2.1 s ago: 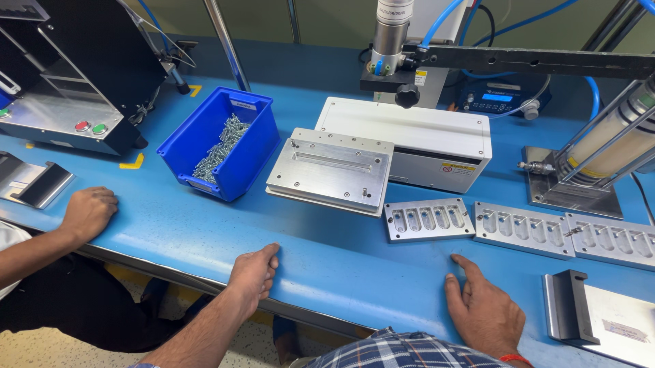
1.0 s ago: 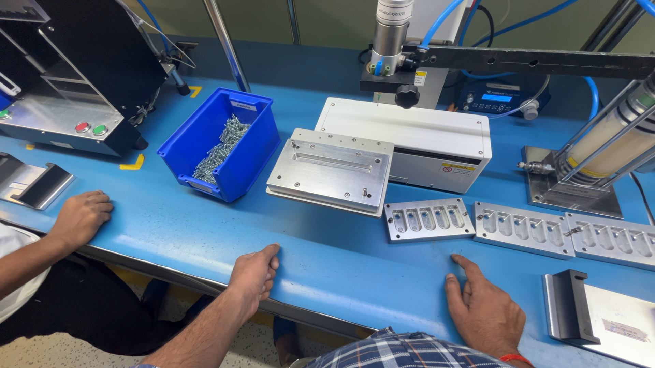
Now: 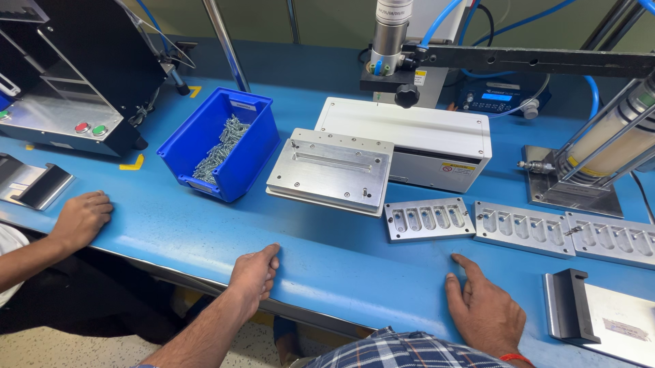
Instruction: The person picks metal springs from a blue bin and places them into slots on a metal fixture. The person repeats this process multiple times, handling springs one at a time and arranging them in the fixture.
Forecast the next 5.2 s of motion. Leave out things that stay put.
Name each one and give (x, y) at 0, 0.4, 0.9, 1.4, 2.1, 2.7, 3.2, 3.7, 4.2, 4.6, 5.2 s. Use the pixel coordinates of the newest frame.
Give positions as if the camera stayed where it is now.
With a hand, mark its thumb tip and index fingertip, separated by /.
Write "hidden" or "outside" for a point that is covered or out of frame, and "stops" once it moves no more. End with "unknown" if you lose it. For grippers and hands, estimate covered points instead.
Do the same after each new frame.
metal fixture with white plastic parts: hidden hidden hidden hidden hidden hidden hidden (641, 321) (497, 213) (311, 159) (323, 165)
right hand: (450, 281)/(459, 263) (451, 281)/(459, 263) (451, 280)/(460, 263) (451, 281)/(459, 263) (451, 283)/(459, 265) (454, 281)/(462, 260) (466, 285)/(469, 256) (615, 342)/(632, 303) (507, 270)/(512, 201) (302, 190)/(311, 134) (435, 139)/(457, 129)

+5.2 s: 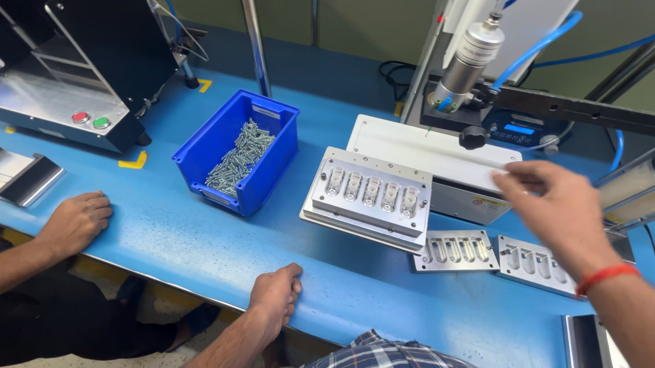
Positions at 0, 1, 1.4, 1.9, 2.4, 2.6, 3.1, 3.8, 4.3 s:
empty slotted metal fixture: (455, 250) (455, 250) (461, 247) (532, 263) (539, 268) stops
empty slotted metal fixture: (540, 267) (540, 267) (540, 267) (621, 281) (633, 290) stops
handful of small metal springs: hidden hidden hidden hidden (283, 279) (273, 270) (242, 214) hidden hidden
left hand: (298, 273)/(294, 289) (302, 266)/(297, 283) (295, 273)/(291, 290) (293, 272)/(290, 290) (287, 261)/(293, 276) (277, 250)/(288, 257) (249, 193)/(264, 193) (223, 162)/(237, 159) (222, 197)/(234, 174)
right hand: (493, 179)/(509, 169) (457, 224)/(471, 205) (417, 261)/(417, 239) (486, 271)/(495, 242) (462, 323)/(472, 289) (461, 322)/(471, 288) (422, 319)/(455, 290) (419, 322)/(450, 296) (421, 323)/(454, 297)

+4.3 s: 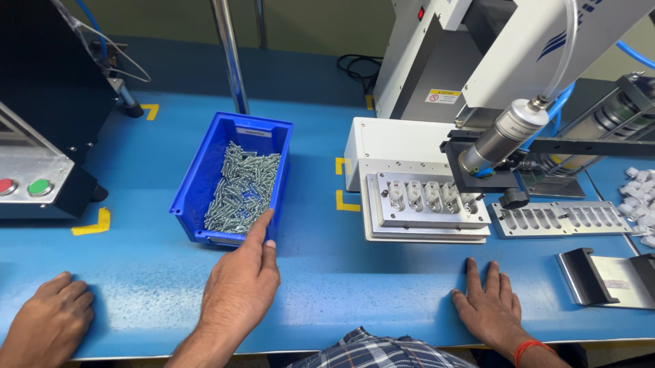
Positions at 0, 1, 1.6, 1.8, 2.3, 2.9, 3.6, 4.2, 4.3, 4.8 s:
handful of small metal springs: hidden (504, 307) (545, 289) (533, 276) (416, 296) (502, 234) (489, 235) (479, 236) (483, 234) (531, 229)
left hand: (270, 247)/(264, 215) (507, 264)/(525, 281) (553, 238)/(550, 288) (530, 224)/(553, 249) (427, 278)/(429, 272) (509, 236)/(520, 230) (476, 231)/(476, 233) (487, 239)/(481, 236) (497, 238)/(487, 231) (532, 237)/(529, 237)
right hand: (456, 293)/(472, 261) (532, 289)/(500, 281) (559, 265)/(533, 264) (575, 229)/(562, 225) (508, 192)/(505, 177) (530, 244)/(513, 226) (525, 185)/(523, 178) (510, 196)/(508, 177) (527, 192)/(518, 171) (547, 242)/(530, 226)

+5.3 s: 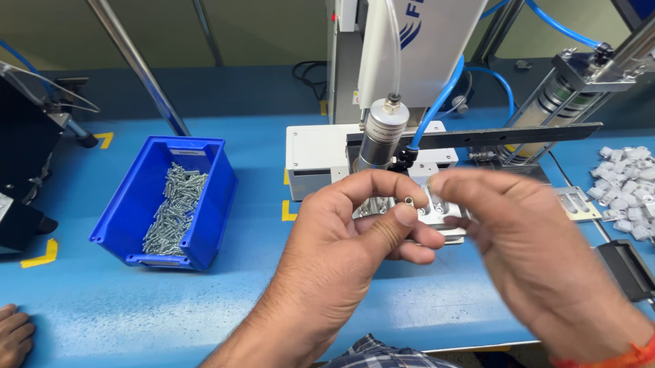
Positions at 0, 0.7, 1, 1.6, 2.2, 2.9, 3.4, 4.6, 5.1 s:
metal fixture with white plastic parts: (394, 208) (394, 208) (394, 208) (394, 208) (394, 208) (394, 208) (394, 208) (291, 188) (123, 200)
handful of small metal springs: (408, 202) (382, 240) (376, 249) (296, 242) (231, 237) hidden hidden hidden hidden
left hand: (413, 211)/(420, 208) (378, 251)/(377, 229) (374, 260)/(368, 229) (291, 261)/(302, 234) (224, 243)/(226, 227) (260, 242)/(268, 204) (221, 252)/(225, 231) (209, 352)/(186, 296) (204, 351)/(178, 294)
right hand: (452, 184)/(434, 189) (445, 186)/(449, 170) (389, 257)/(378, 243) (319, 254)/(310, 246) (309, 210)/(312, 203) (263, 246)/(264, 235) (289, 200)/(288, 190) (315, 228)/(300, 157) (144, 221)/(155, 185)

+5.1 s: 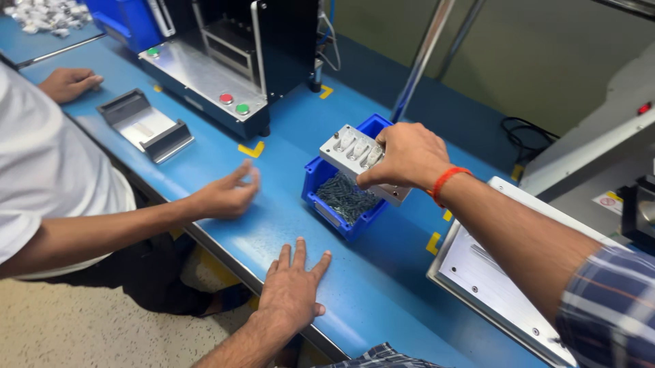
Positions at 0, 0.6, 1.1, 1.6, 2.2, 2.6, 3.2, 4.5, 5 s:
left hand: (324, 314)/(327, 252) (323, 313)/(327, 252) (352, 206)/(351, 196) (345, 226)/(349, 213) (344, 217)/(345, 208) (359, 178)/(364, 181) (352, 177)/(352, 183) (354, 160)/(372, 165) (355, 211)/(336, 232)
right hand: (363, 186)/(380, 161) (397, 262)/(394, 255) outside outside stops

